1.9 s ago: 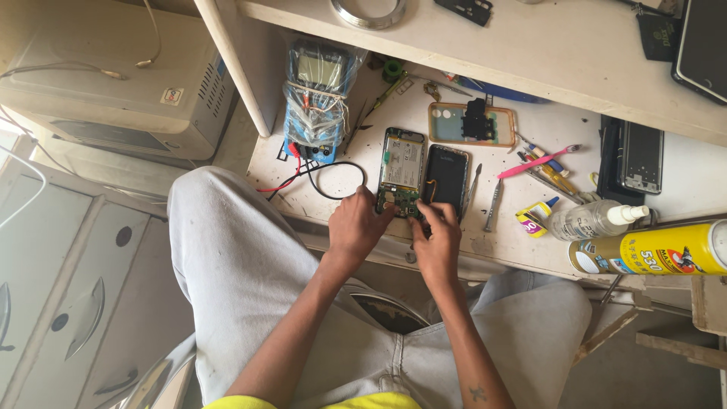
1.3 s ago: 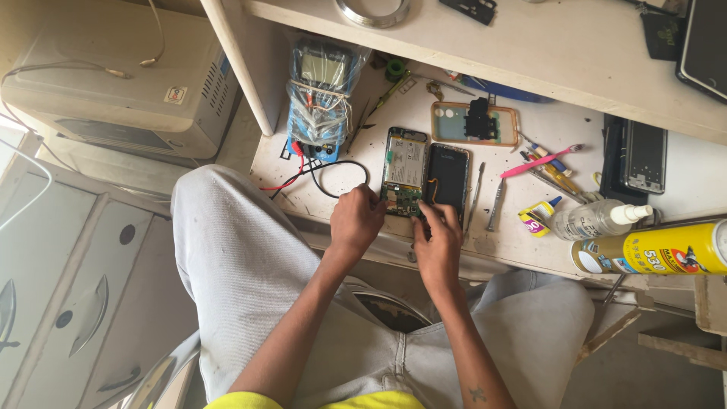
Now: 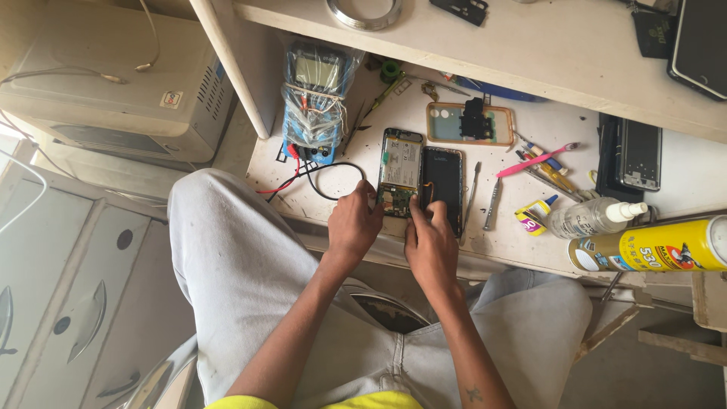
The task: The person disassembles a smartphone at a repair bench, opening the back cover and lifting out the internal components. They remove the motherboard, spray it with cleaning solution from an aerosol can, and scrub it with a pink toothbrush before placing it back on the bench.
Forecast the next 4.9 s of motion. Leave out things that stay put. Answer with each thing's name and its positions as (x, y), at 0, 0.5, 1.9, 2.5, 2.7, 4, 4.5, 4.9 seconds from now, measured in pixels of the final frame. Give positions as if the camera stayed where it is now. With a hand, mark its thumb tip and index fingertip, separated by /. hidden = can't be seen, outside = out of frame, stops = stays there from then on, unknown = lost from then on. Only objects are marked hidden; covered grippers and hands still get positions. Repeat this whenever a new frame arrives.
left hand: (382, 205)/(370, 194) (383, 204)/(370, 193) (380, 214)/(376, 191) (380, 230)/(386, 195) (380, 229)/(388, 195) (379, 234)/(390, 195) stops
right hand: (411, 222)/(414, 197) (422, 228)/(415, 208) (417, 231)/(413, 209) (418, 224)/(415, 202) (409, 210)/(397, 185) (409, 207)/(390, 187) stops

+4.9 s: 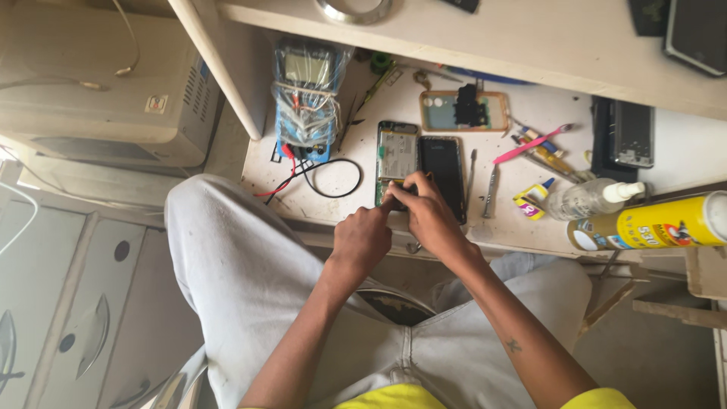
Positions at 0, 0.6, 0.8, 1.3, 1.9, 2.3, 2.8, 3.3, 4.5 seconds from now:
left hand: (379, 230)/(390, 192) (378, 227)/(385, 190) (376, 231)/(385, 192) (375, 236)/(385, 192) (371, 238)/(385, 193) (377, 235)/(383, 190) (400, 232)/(390, 186) (389, 229)/(393, 191) (399, 207)/(362, 186)
right hand: (413, 205)/(389, 187) (413, 206)/(392, 187) (409, 200)/(389, 183) (406, 203)/(385, 185) (408, 204)/(387, 188) (427, 217)/(421, 197) (419, 224)/(418, 197) (418, 231)/(419, 203) (409, 229)/(398, 232)

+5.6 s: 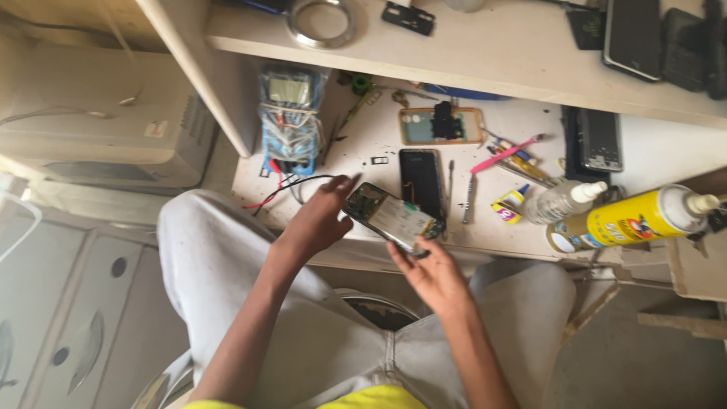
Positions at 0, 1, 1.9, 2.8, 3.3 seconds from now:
opened smartphone with exposed battery and green circuit board: (393, 218) (368, 201) (366, 193) stops
left hand: (345, 223)/(361, 183) (354, 225)/(348, 207) (291, 141)/(280, 126) (284, 141)/(281, 123) (286, 144)/(281, 122)
right hand: (421, 237)/(410, 227) (372, 237)/(361, 245) (371, 238)/(355, 266) stops

